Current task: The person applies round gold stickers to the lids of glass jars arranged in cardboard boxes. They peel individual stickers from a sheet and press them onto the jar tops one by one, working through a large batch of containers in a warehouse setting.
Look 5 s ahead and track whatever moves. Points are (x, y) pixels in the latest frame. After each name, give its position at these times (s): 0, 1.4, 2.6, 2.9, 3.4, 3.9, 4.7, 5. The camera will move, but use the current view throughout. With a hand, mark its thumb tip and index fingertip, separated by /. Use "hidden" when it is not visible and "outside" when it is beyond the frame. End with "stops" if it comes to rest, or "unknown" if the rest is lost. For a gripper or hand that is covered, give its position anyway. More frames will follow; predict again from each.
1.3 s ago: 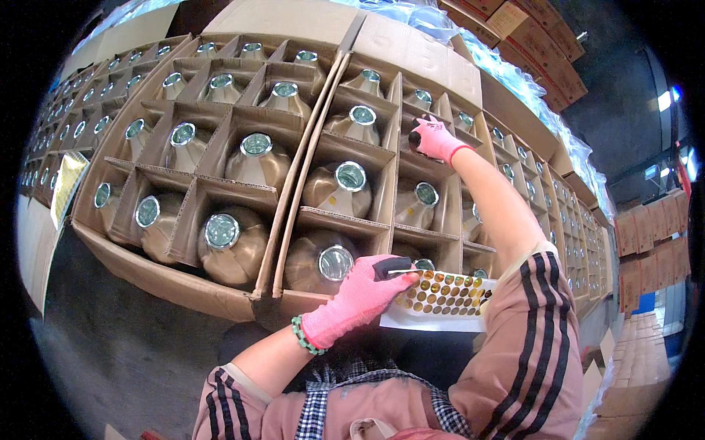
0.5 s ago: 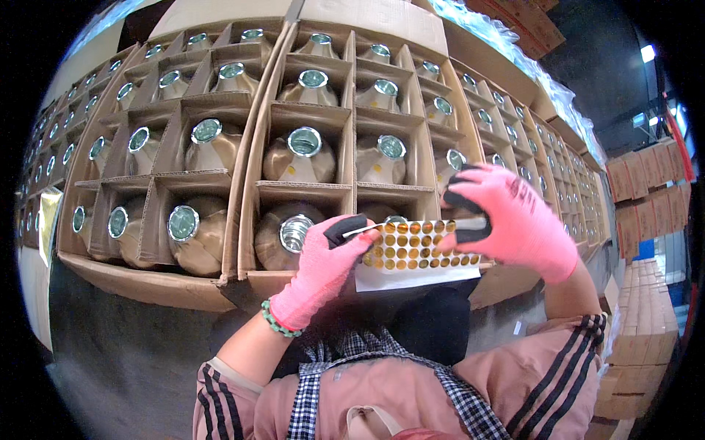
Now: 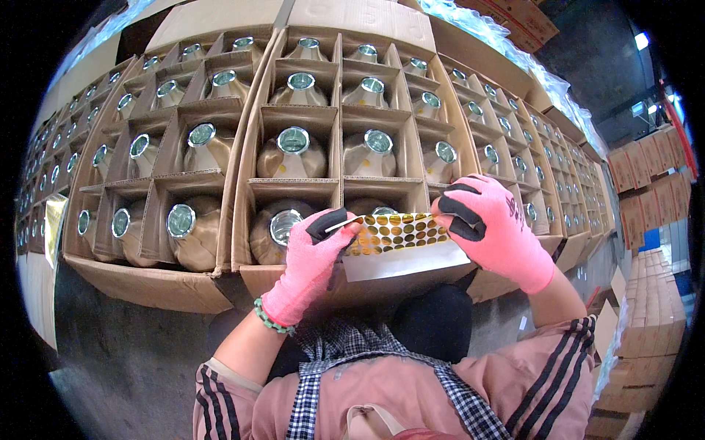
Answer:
folded sheet of round gold stickers: (401, 242) (406, 245) (397, 238) (394, 241) (367, 224) (347, 224) (371, 211) (271, 158)
left hand: (357, 228)/(353, 222) (388, 232)/(383, 222) (361, 232)/(359, 226) (354, 240)/(354, 230) (327, 214)/(324, 203) (304, 206)/(301, 192) (304, 209)/(299, 194) (207, 170)/(213, 163)
right hand: (448, 225)/(446, 206) (306, 102)/(301, 91) (425, 220)/(434, 203) (433, 224)/(443, 209) (419, 203)/(426, 186) (391, 214)/(377, 192) (448, 188)/(454, 176) (480, 75)/(482, 74)

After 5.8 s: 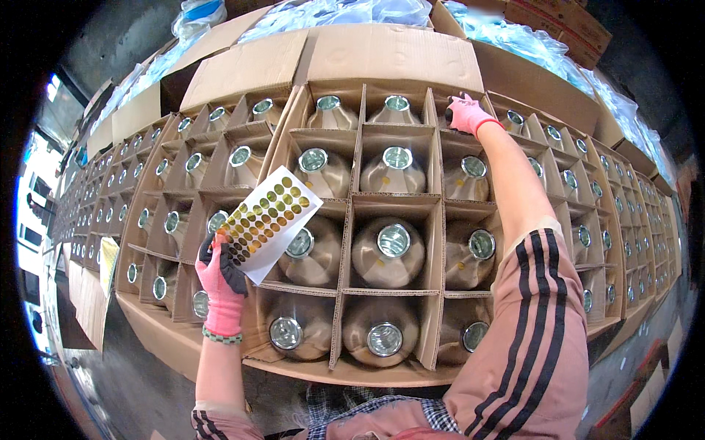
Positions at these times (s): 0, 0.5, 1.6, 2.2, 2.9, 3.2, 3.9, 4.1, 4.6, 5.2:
folded sheet of round gold stickers: (268, 223) (278, 219) (282, 249) (275, 253) (272, 253) (275, 251) (305, 242) (308, 241) (306, 239) (282, 250)
left hand: (214, 240)/(219, 231) (224, 242)/(222, 230) (266, 246)/(260, 239) (255, 241)/(250, 232) (248, 242)/(245, 231) (248, 242)/(246, 230) (250, 246)/(246, 237) (253, 245)/(250, 237) (260, 240)/(258, 235) (264, 239)/(261, 230)
right hand: (453, 126)/(451, 114) (455, 112)/(447, 101) (292, 235)/(300, 225) (294, 243)/(276, 232) (302, 251)/(282, 242) (303, 240)/(286, 234) (392, 116)/(395, 103) (396, 114)/(391, 98) (324, 105)/(333, 99) (288, 231)/(300, 222)

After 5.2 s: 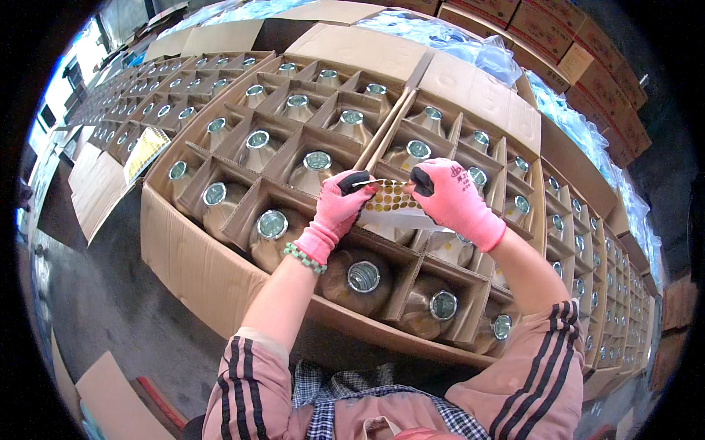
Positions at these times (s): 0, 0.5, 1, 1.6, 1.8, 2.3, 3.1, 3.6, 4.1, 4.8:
folded sheet of round gold stickers: (392, 202) (396, 203) (393, 199) (411, 204) (410, 204) (411, 203) (407, 200) (374, 172) (283, 255) (308, 293)
left hand: (375, 188)/(373, 181) (375, 185)/(374, 176) (372, 183)/(370, 177) (375, 188)/(374, 182) (372, 189)/(371, 182) (376, 190)/(375, 182) (377, 186)/(376, 182) (314, 165)/(318, 157) (236, 259)/(244, 257) (252, 293)/(260, 286)
right hand: (412, 188)/(425, 185) (415, 184)/(422, 179) (415, 192)/(415, 182) (429, 118)/(437, 112) (421, 126)/(426, 112) (432, 119)/(426, 111) (451, 274)/(454, 237) (405, 350)/(414, 322) (396, 351)/(405, 322) (410, 340)/(424, 318)

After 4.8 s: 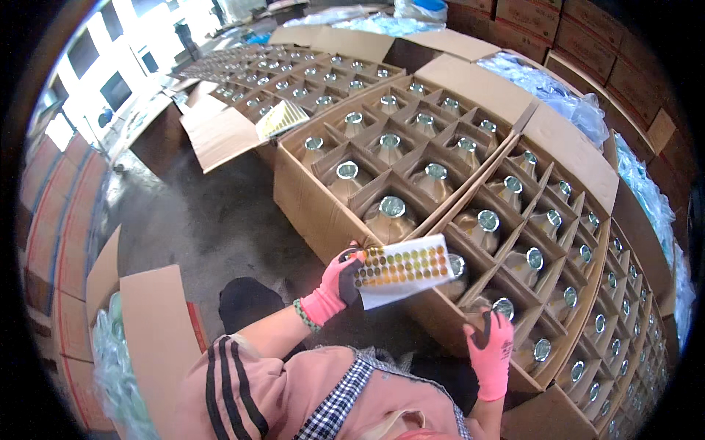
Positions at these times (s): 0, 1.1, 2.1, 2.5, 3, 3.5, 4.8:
folded sheet of round gold stickers: (402, 269) (320, 199) (230, 144) (274, 178) (250, 159) (309, 171) (290, 182)
cardboard box flap: (226, 136) (226, 136) (231, 142) (250, 134) stops
left hand: (358, 255)/(365, 252) (302, 190)/(305, 196) (214, 147)/(222, 154) (251, 159)/(254, 159) (242, 143)/(250, 143) (313, 155)/(323, 157) (293, 180)/(301, 180)
right hand: (470, 328)/(486, 312) (388, 276)/(402, 262) (372, 262)/(379, 251) (372, 262)/(384, 252) (380, 263)/(392, 252) (378, 275)/(393, 266) (297, 191)/(304, 177)

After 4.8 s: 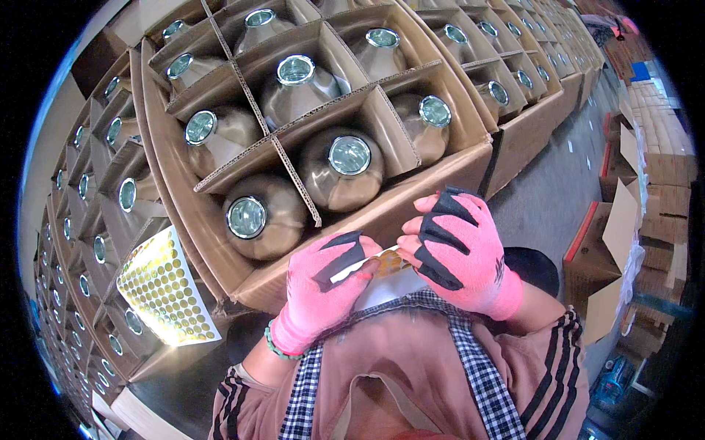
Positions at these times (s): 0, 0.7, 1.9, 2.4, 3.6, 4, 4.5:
folded sheet of round gold stickers: (390, 275) (415, 264) (380, 272) (380, 272) (372, 269) (376, 277) (368, 278)
round gold sticker: (398, 249) (449, 127) (421, 141) stops
round gold sticker: hidden hidden (377, 236) (379, 241) (326, 197) stops
left hand: (370, 269)/(374, 253) (372, 262)/(373, 250) (364, 252)/(368, 237) (363, 253)/(365, 236) (359, 250)/(360, 231) (367, 260)/(362, 238) (353, 250)/(361, 229)
right hand: (417, 258)/(406, 243) (462, 126)/(463, 118) (402, 243)/(393, 224) (406, 245)/(401, 236) (388, 248)/(387, 217) (391, 249)/(371, 235) (386, 246)/(374, 235)

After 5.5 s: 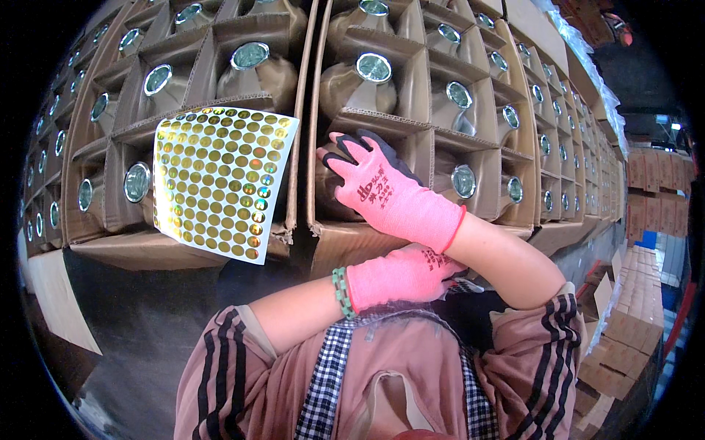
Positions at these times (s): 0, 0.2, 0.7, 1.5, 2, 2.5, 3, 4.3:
folded sheet of round gold stickers: (467, 286) (468, 291) (477, 223) (467, 233) (459, 236) (482, 231) (477, 232) (468, 224)
left hand: (450, 286)/(465, 264) (456, 283)/(468, 261) (457, 202)/(458, 190) (457, 219)/(450, 205) (453, 211)/(444, 201) (457, 203)/(449, 202) (452, 206)/(444, 203) (457, 212)/(452, 188)
right hand: (357, 199)/(348, 188) (372, 188)/(360, 161) (498, 220)/(525, 186) (482, 218)/(489, 200) (477, 220)/(480, 208) (513, 127)/(514, 120) (499, 132)/(495, 121) (492, 195)/(496, 189)

